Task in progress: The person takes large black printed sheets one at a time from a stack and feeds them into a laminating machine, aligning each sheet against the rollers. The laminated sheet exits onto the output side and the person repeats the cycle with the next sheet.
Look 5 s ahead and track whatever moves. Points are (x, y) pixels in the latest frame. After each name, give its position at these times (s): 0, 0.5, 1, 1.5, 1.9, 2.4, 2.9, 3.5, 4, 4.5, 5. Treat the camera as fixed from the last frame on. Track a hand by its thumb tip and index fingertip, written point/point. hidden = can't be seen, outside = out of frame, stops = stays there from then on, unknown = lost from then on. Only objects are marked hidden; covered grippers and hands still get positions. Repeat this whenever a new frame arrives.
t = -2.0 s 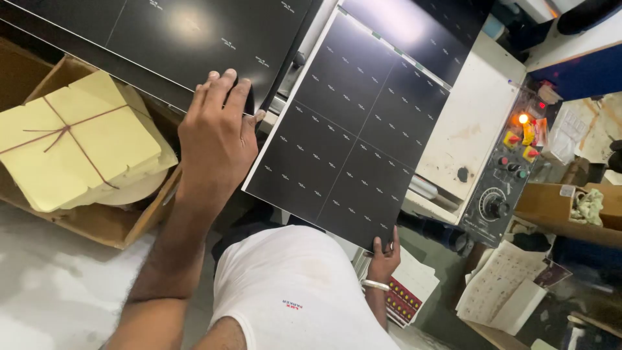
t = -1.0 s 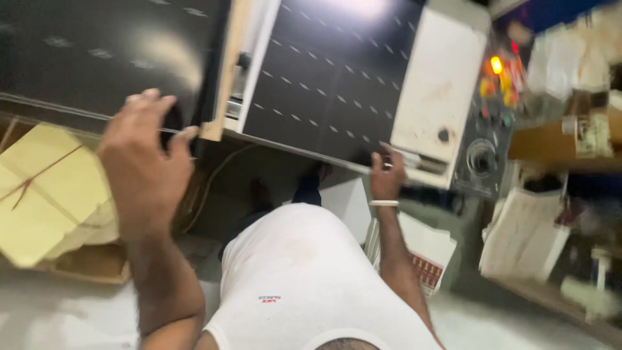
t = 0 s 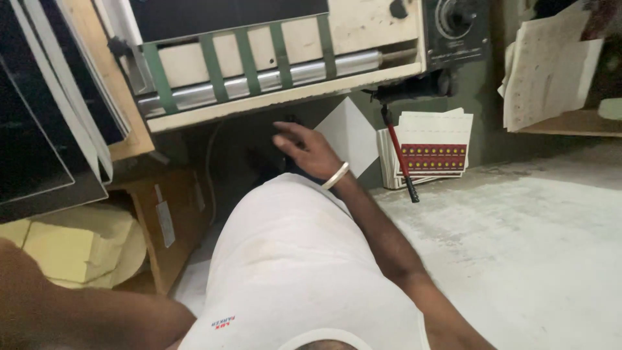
black printed sheet: (15, 146) (138, 74) (221, 32) (228, 63) (208, 35) outside hidden hidden hidden hidden hidden
black printed sheet: hidden outside outside outside outside outside outside (201, 17) (254, 26) (251, 43) (243, 31)
left hand: (113, 158)/(98, 143) (66, 189)/(32, 186) (35, 227)/outside (50, 217)/(6, 203) (53, 218)/(11, 200) (56, 227)/(21, 216) (90, 238)/(77, 201) (69, 236)/(3, 216) (20, 228)/(7, 201) (47, 227)/(5, 206) (44, 229)/outside
right hand: (276, 142)/(277, 123) (314, 109)/(321, 74) (333, 113)/(344, 89) (344, 143)/(357, 116) (340, 112)/(353, 77) (294, 69)/(310, 39) (230, 152)/(228, 132) (341, 103)/(348, 70) (349, 109)/(363, 87) (345, 133)/(357, 106) (344, 118)/(358, 84)

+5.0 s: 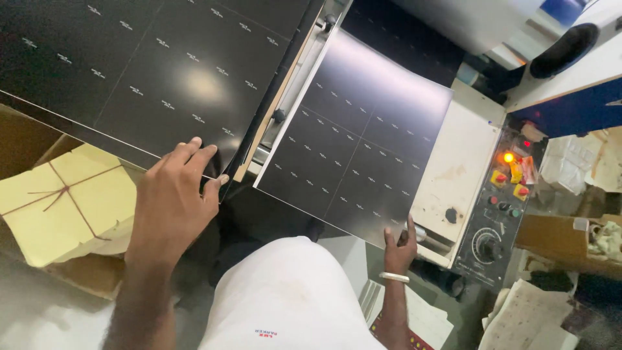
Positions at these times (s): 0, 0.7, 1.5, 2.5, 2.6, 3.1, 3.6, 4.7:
black printed sheet: (362, 139) (368, 137) hidden (407, 38) (407, 38) (407, 38) (407, 38) hidden
black printed sheet: (146, 58) (149, 18) (379, 121) (352, 158) (348, 164) (361, 140) (359, 135) (396, 53)
black printed sheet: hidden hidden outside outside outside outside outside (359, 152)
left hand: (216, 176)/(208, 147) (203, 162)/(204, 147) (240, 180)/(207, 141) (218, 173)/(205, 148) (217, 175)/(204, 148) (219, 172)/(204, 142) (209, 181)/(195, 155) (233, 166)/(222, 134)
right hand: (386, 229)/(408, 213) (378, 185)/(392, 173) (397, 203)/(409, 190) (379, 249)/(395, 238) (375, 256)/(392, 245) (389, 221)/(409, 209) (376, 185)/(391, 175) (385, 237)/(403, 226)

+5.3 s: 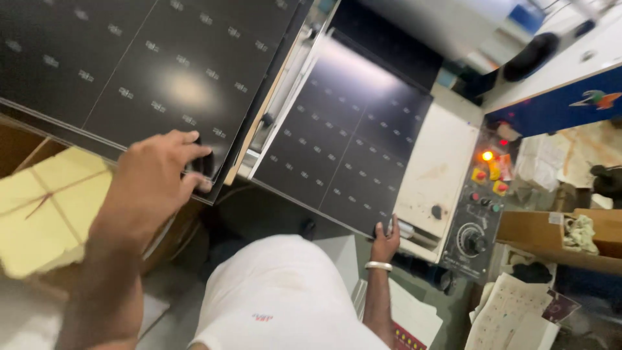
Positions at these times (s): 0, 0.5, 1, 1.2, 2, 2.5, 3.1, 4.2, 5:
black printed sheet: (352, 138) (336, 163) (350, 134) (352, 137) (387, 43) (387, 43) (387, 43) (387, 43) hidden
black printed sheet: (146, 58) (146, 58) (146, 58) (146, 58) (170, 44) (355, 131) (345, 145) (343, 134) (370, 58)
black printed sheet: hidden hidden hidden hidden outside outside outside outside (132, 23)
left hand: (205, 180)/(205, 151) (195, 177)/(201, 149) (197, 176)/(201, 145) (201, 180)/(203, 150) (294, 215)/(288, 214) (212, 198)/(199, 150) (184, 182)/(187, 153) (184, 185)/(185, 156) (236, 181)/(241, 163)
right hand: (377, 225)/(392, 214) (362, 256)/(377, 242) (380, 210)/(400, 197) (382, 199)/(400, 191) (339, 196)/(322, 181) (382, 234)/(395, 220) (365, 233)/(381, 224) (377, 208)/(394, 198) (328, 189)/(329, 173)

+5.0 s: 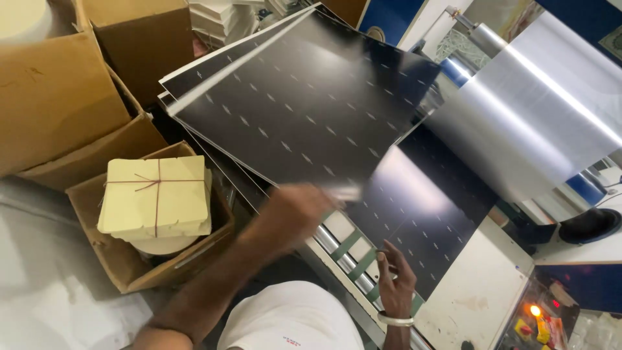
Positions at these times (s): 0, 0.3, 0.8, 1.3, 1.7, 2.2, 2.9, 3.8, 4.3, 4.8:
black printed sheet: (311, 102) (349, 158) (404, 238) (400, 233) (383, 239) (406, 218) (451, 165) stops
black printed sheet: hidden (313, 104) (313, 104) (313, 104) (313, 104) (313, 104) (307, 112) (405, 242) (395, 239) (384, 246)
left hand: (329, 212)/(338, 199) (350, 279)/(352, 267) (285, 219)/(290, 184) (294, 203)/(293, 184) (289, 206)/(288, 186) (290, 205)/(291, 184) (313, 189)/(321, 186) (287, 224)/(297, 194) (285, 216)/(289, 196) (288, 211)/(292, 193)
right hand: (381, 257)/(385, 244) (394, 279)/(405, 266) (399, 340)/(417, 336) (396, 337)/(416, 334) outside/(402, 346) (414, 309)/(437, 303) (391, 269)/(401, 260) (397, 340)/(410, 334) (392, 347)/(411, 341) outside/(407, 347)

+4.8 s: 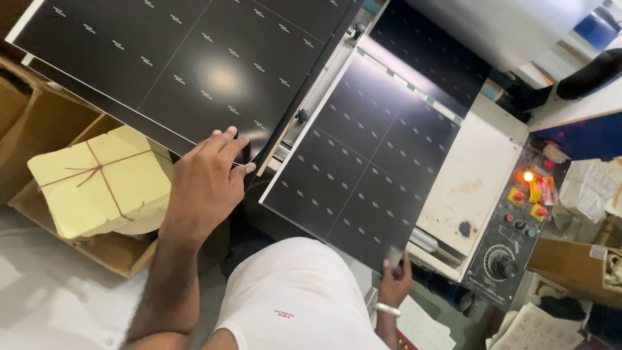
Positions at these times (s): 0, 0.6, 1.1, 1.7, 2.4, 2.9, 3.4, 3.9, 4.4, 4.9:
black printed sheet: (369, 162) (388, 127) (455, 67) (455, 67) (455, 67) (455, 67) (455, 67) (455, 67) hidden hidden
black printed sheet: (190, 53) (190, 53) (254, 29) (349, 102) (399, 140) (375, 153) (384, 134) (388, 129) (452, 70) (452, 70)
black printed sheet: hidden hidden (199, 68) (199, 68) (199, 68) (199, 68) (199, 68) (197, 89) (281, 102) (404, 137)
left hand: (245, 162)/(243, 138) (243, 166)/(237, 136) (186, 116)/(190, 112) (330, 191)/(333, 178) (261, 156)/(269, 126) (245, 165)/(251, 134) (242, 162)/(248, 131) (227, 143)/(240, 130) (350, 235)/(342, 230) (251, 175)/(245, 131)
right hand: (386, 259)/(406, 246) (411, 199)/(429, 191) (374, 179)/(386, 164) (397, 198)/(406, 183) (400, 231)/(419, 222) (387, 251)/(406, 237) (402, 226)/(425, 213) (415, 193)/(437, 184) (368, 202)/(364, 187) (407, 236)/(425, 225)

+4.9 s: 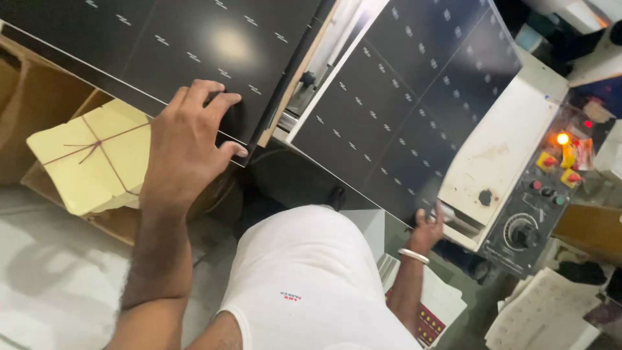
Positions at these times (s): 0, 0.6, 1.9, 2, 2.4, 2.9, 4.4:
black printed sheet: (418, 102) (402, 101) (406, 83) (409, 84) (429, 65) stops
black printed sheet: (175, 44) (175, 44) (175, 44) (175, 44) (206, 34) (401, 81) (387, 116)
left hand: (246, 149)/(236, 99) (234, 129)/(233, 105) (238, 135)/(231, 100) (233, 133)/(231, 101) (311, 154)/(316, 150) (246, 150)/(237, 105) (248, 134)/(239, 101)
right hand: (418, 209)/(438, 197) (410, 204)/(429, 195) (426, 169)/(450, 161) (429, 164)/(454, 157) (381, 157)/(381, 135) (429, 200)/(445, 184) (403, 220)/(424, 209)

